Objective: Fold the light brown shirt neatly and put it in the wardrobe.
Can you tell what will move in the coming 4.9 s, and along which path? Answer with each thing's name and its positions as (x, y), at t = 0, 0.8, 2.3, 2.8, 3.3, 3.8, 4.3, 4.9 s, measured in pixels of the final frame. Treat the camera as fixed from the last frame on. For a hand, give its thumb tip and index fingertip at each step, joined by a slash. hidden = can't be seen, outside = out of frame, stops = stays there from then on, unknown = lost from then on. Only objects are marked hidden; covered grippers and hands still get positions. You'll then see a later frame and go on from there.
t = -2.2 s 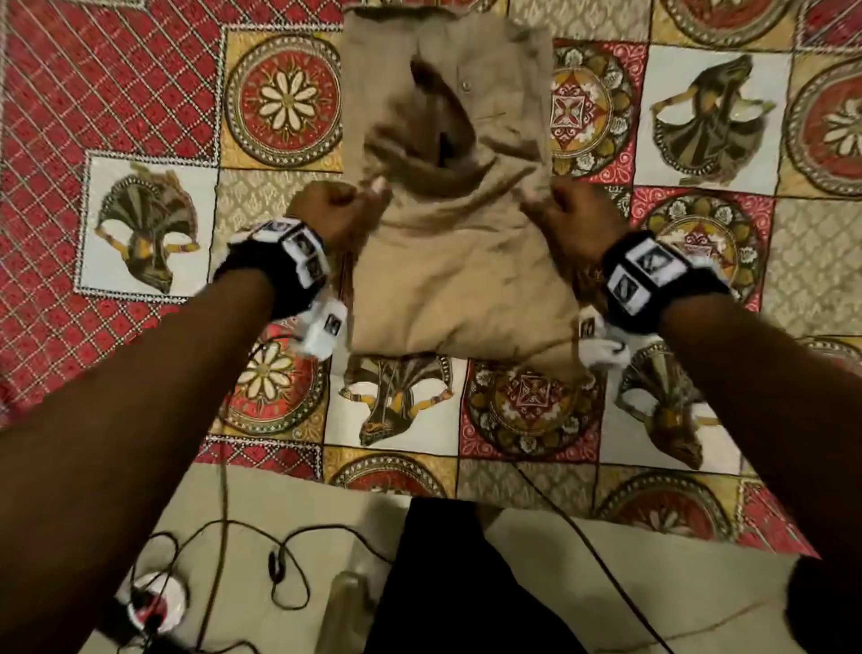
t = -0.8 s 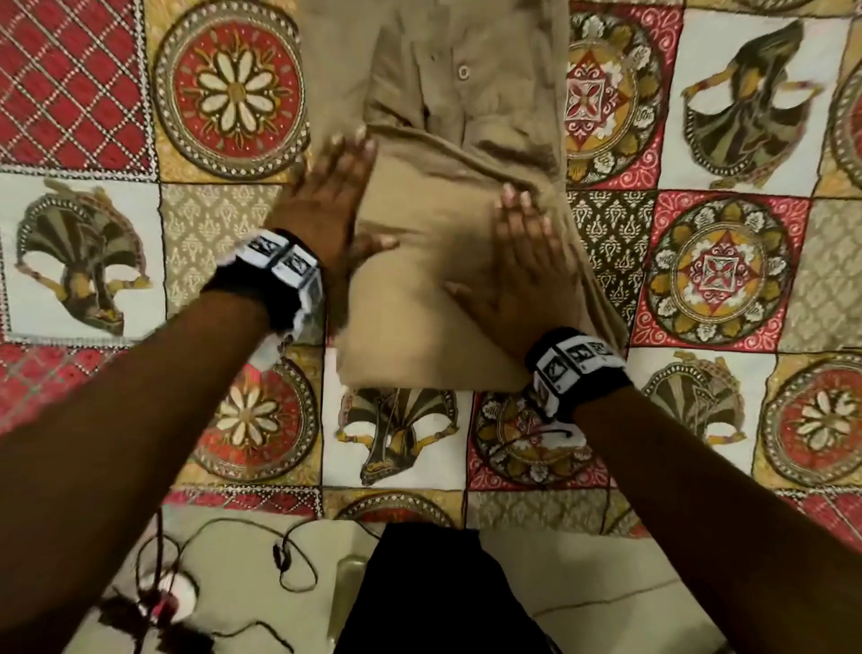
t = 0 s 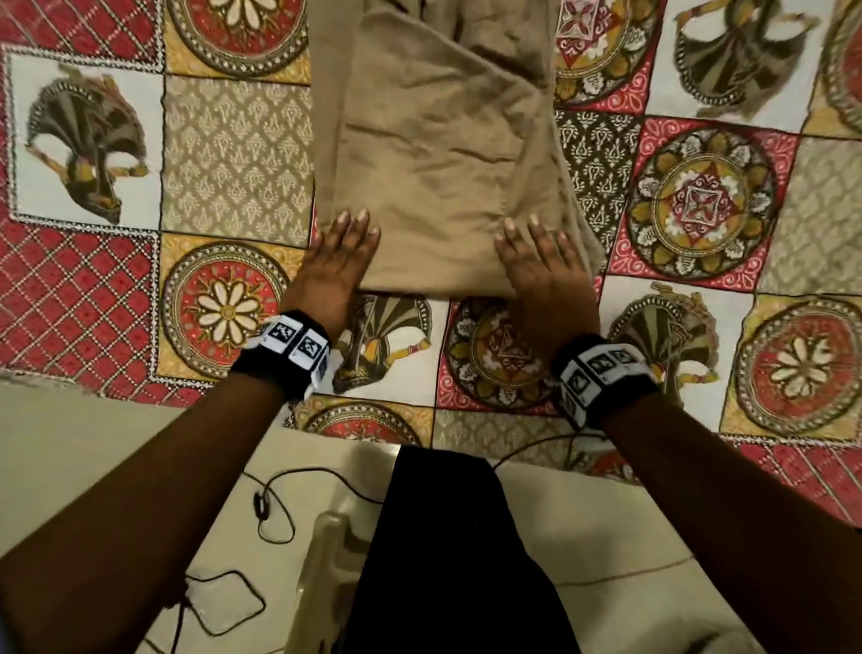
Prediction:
light brown shirt: (438, 135) (441, 322) (441, 220) (442, 222) (442, 225) (426, 230) (108, 43) hidden
left hand: (331, 293)/(369, 229) (341, 411)/(340, 394) (399, 252)/(345, 191) (392, 245)/(339, 185) (336, 214)/(323, 235) (337, 217)/(343, 223) outside unknown
right hand: (500, 288)/(503, 241) (585, 422)/(578, 401) (452, 227)/(494, 162) (461, 218)/(526, 160) (491, 187)/(574, 155) (486, 198)/(489, 195) outside unknown

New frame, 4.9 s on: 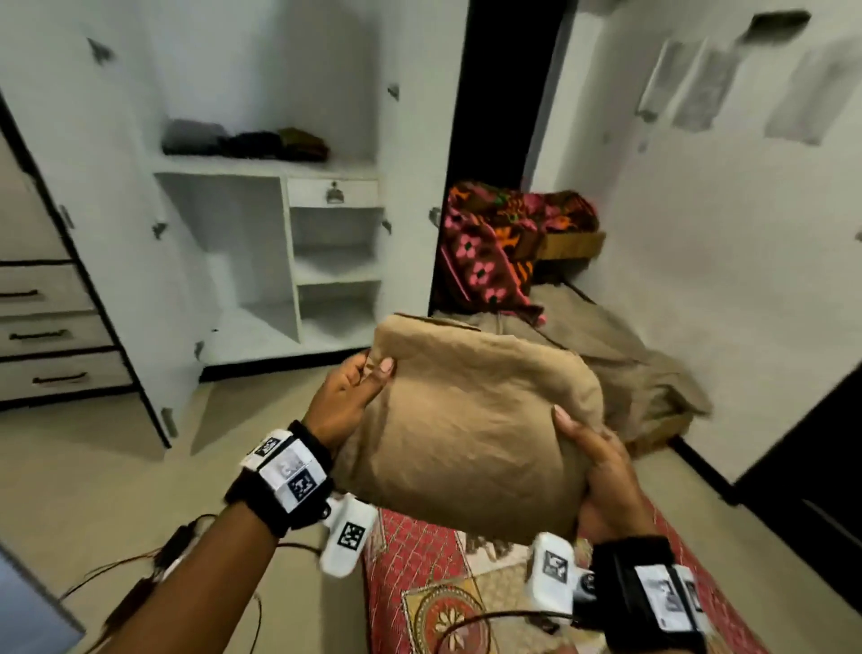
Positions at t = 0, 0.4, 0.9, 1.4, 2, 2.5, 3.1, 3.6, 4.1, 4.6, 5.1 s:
light brown shirt: (471, 425) (333, 338) (236, 229) (258, 205) (286, 162) (316, 130) (346, 159) (339, 141) (347, 143) stops
left hand: (388, 363)/(398, 360) (256, 307)/(272, 305) (181, 215)/(194, 218) (211, 199)/(220, 203) (250, 165)/(254, 167) (305, 108)/(303, 116) (353, 146)/(351, 145) (342, 140)/(344, 141) (321, 153)/(315, 163) (328, 168)/(316, 165) (328, 166)/(317, 166)
right hand: (553, 418)/(541, 405) (406, 322)/(405, 316) (297, 230)/(298, 227) (296, 206)/(296, 206) (312, 162)/(314, 166) (345, 139)/(345, 140) (360, 158)/(358, 164) (340, 148)/(355, 147) (341, 162)/(352, 154) (337, 155)/(351, 152) (344, 163)/(349, 151)

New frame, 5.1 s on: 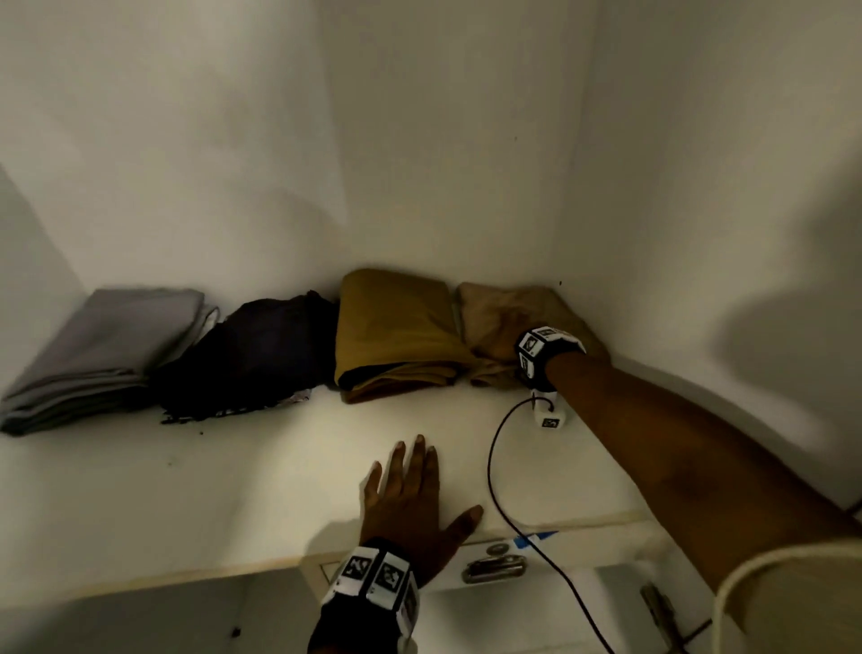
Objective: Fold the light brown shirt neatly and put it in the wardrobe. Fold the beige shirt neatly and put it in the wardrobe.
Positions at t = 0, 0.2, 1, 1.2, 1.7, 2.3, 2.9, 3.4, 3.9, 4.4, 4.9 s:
light brown shirt: (509, 326) (504, 327) (519, 403) hidden hidden hidden hidden hidden hidden hidden hidden
left hand: (476, 508)/(431, 444) (470, 505)/(427, 442) outside outside unknown
right hand: (504, 369)/(513, 319) (497, 376)/(506, 324) outside unknown

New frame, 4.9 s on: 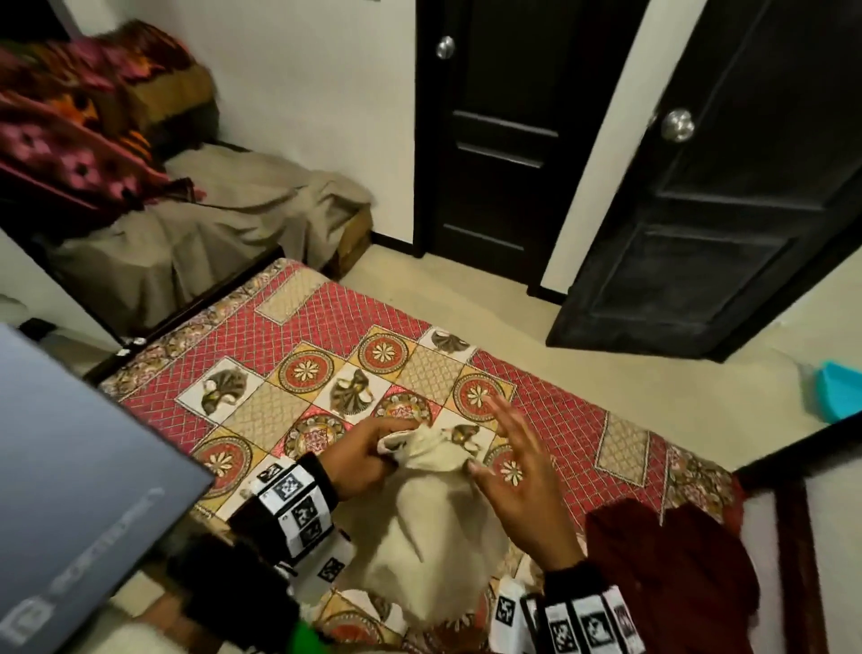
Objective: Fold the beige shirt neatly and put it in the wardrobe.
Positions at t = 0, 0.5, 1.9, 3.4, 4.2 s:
beige shirt: (424, 519) (287, 395) (365, 374) (196, 331) (278, 386)
left hand: (405, 464)/(435, 454) (226, 355)/(240, 337) (266, 374)/(269, 386) (141, 288)/(163, 222) (191, 310)/(232, 288)
right hand: (464, 463)/(490, 396) (290, 362)/(284, 353) (336, 265)/(313, 252) (104, 242)/(126, 243) (236, 291)/(269, 307)

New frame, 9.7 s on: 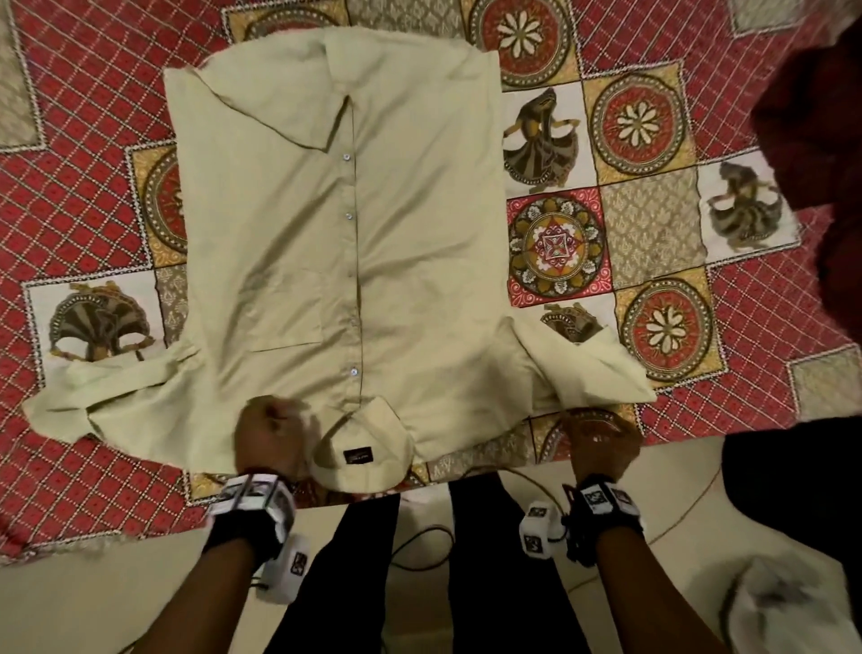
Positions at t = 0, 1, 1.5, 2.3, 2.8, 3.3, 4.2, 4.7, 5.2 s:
beige shirt: (343, 249) (375, 239) (403, 235) (385, 241) (381, 256) (405, 245) (423, 251) (437, 237) (373, 238)
left hand: (292, 422)/(290, 423) (524, 370)/(515, 315) (566, 329)/(565, 321) (523, 371)/(497, 316) (534, 365)/(531, 324) (559, 379)/(538, 301) (575, 354)/(563, 297) (595, 369)/(557, 274) (536, 372)/(504, 285)
right hand: (557, 419)/(568, 434) (606, 333)/(594, 324) (639, 332)/(626, 334) (778, 211)/(778, 166) (705, 261)/(687, 281) (710, 199)/(708, 182) (620, 308)/(615, 267) (743, 251)/(785, 204) (537, 342)/(546, 295)

